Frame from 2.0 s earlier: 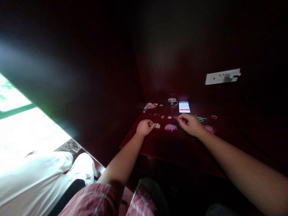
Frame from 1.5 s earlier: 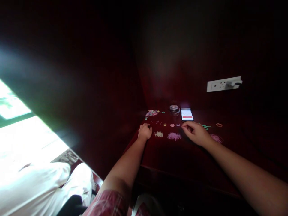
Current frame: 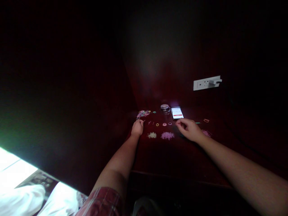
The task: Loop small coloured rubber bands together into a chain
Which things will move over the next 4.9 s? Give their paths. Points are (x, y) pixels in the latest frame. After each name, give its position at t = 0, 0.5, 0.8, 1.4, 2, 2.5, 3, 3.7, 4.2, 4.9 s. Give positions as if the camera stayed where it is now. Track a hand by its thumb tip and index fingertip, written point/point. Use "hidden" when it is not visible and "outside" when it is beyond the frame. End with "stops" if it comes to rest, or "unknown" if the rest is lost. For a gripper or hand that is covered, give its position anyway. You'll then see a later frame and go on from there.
thin pale rubber band: (144, 121) (163, 125) (169, 129) stops
left hand: (143, 121)/(144, 123) (162, 126)/(162, 126) (168, 130)/(168, 130) (169, 129)/(169, 127) (168, 128)/(168, 127) (168, 128)/(168, 128) (169, 129)/(169, 129) (168, 129)/(168, 128) (168, 128)/(168, 128) (170, 131)/(170, 129)
right hand: (177, 125)/(177, 127) (173, 129)/(171, 126) stops

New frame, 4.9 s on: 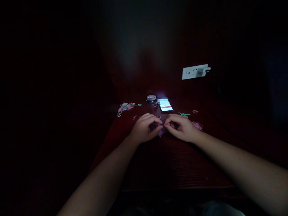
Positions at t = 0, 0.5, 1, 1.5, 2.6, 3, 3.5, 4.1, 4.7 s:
right hand: (167, 127)/(166, 128) (166, 127)/(167, 129) (167, 129)/(167, 130) (167, 129)/(167, 129) (166, 128)/(166, 129) (167, 127)/(167, 129) (166, 127)/(167, 128) (166, 127)/(165, 126) (165, 127)/(161, 122)

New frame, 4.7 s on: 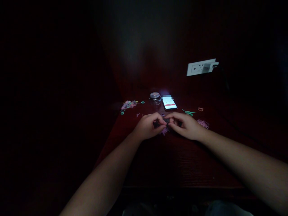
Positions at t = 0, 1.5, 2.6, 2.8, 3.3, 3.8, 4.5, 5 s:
left hand: (165, 126)/(163, 124) (163, 124)/(162, 122) (158, 125)/(161, 123) (159, 126)/(161, 124) (138, 114)/(140, 108) (137, 119)/(138, 117) (138, 119)/(140, 116) (141, 115)/(142, 114)
right hand: (169, 125)/(165, 120) (170, 124)/(170, 125) stops

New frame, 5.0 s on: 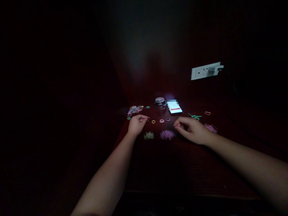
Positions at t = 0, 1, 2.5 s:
thin pink rubber band: (148, 118) (173, 123) (172, 126)
left hand: (147, 119)/(148, 118) (170, 126)/(170, 124) (171, 125)/(168, 123)

